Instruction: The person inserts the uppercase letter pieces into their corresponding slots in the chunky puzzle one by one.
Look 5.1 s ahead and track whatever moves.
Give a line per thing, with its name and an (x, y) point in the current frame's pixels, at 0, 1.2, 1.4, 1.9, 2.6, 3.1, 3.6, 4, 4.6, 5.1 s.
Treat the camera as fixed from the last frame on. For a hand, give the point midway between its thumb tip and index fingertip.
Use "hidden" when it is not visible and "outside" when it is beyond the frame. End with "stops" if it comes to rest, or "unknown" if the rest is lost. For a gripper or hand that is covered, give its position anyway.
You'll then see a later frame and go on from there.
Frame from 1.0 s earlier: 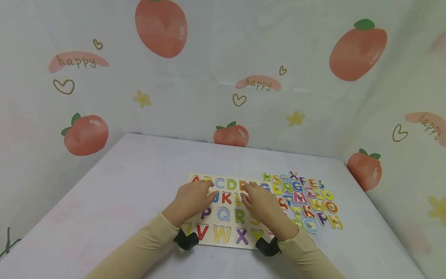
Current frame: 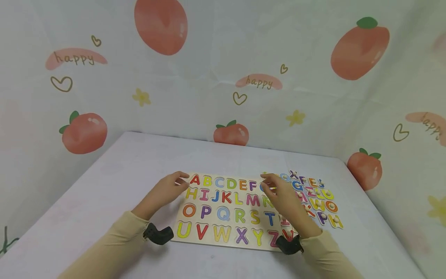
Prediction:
red letter A piece: (282, 203) (282, 203) (282, 203) (282, 203) (282, 203) (282, 203) (282, 203) (282, 203) (276, 189) (248, 175)
left hand: (185, 182) (179, 190) (179, 192) (180, 196) (180, 199) stops
right hand: (260, 182) (287, 185) (285, 188) (281, 194) (279, 199) (280, 202) (281, 204) (282, 205) (275, 190) (246, 176)

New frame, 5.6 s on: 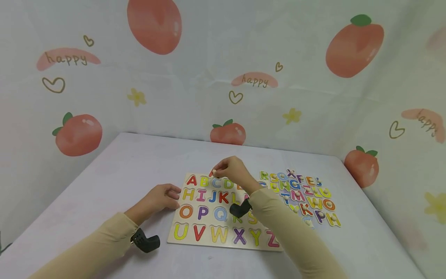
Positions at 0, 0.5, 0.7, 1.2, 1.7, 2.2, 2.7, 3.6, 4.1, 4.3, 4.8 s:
red letter A piece: (213, 173) (193, 178) stops
right hand: (211, 174) (191, 178) (189, 178) (188, 180) (188, 181) (188, 181) (198, 174) (270, 170) (278, 176) (277, 179) (274, 183)

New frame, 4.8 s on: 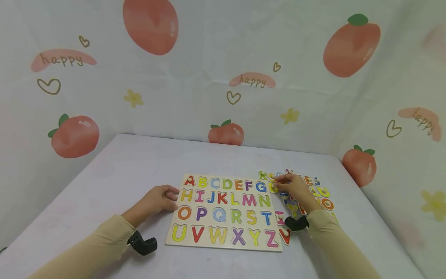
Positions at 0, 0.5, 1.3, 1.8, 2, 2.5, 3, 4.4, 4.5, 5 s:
yellow letter B piece: (274, 188) (274, 187) (273, 185) (270, 178) (265, 174) (243, 165) (213, 171) (201, 181) stops
right hand: (273, 184) (272, 187) (273, 185) (269, 177) (265, 173) (241, 166) (211, 172) (198, 183) stops

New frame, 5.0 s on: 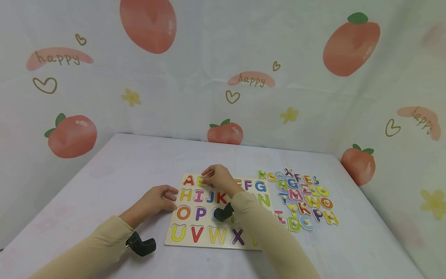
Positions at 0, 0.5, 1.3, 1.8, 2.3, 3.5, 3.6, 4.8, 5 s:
light blue letter C piece: (306, 223) (306, 223) (306, 223) (306, 223) (306, 223) (304, 218) (303, 212) (234, 170) (226, 172)
right hand: (199, 180) (219, 170) (271, 174) (292, 195) (303, 216) (305, 218) (302, 213) (231, 172) (224, 173)

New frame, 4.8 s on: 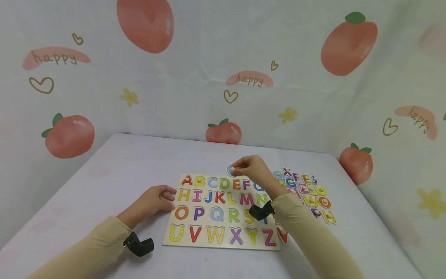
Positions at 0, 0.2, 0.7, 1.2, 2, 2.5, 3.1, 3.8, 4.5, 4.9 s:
light blue letter C piece: (232, 170) (225, 171) (213, 178) (212, 180) stops
right hand: (230, 171) (222, 173) (210, 177) (209, 180) (208, 183) (209, 182) (234, 171) (281, 185) (291, 220) (291, 224)

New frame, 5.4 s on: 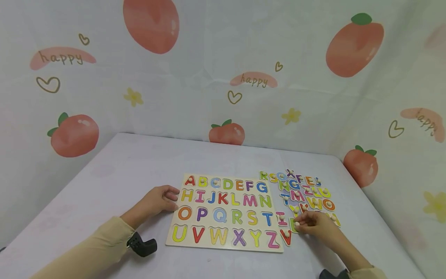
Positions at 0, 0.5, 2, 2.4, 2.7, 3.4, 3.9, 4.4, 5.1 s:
green letter D piece: (295, 225) (294, 215) (230, 177) (228, 183) stops
right hand: (294, 227) (294, 218) (228, 178) (225, 182) (224, 183) (224, 185) (224, 184) (234, 172) (281, 167)

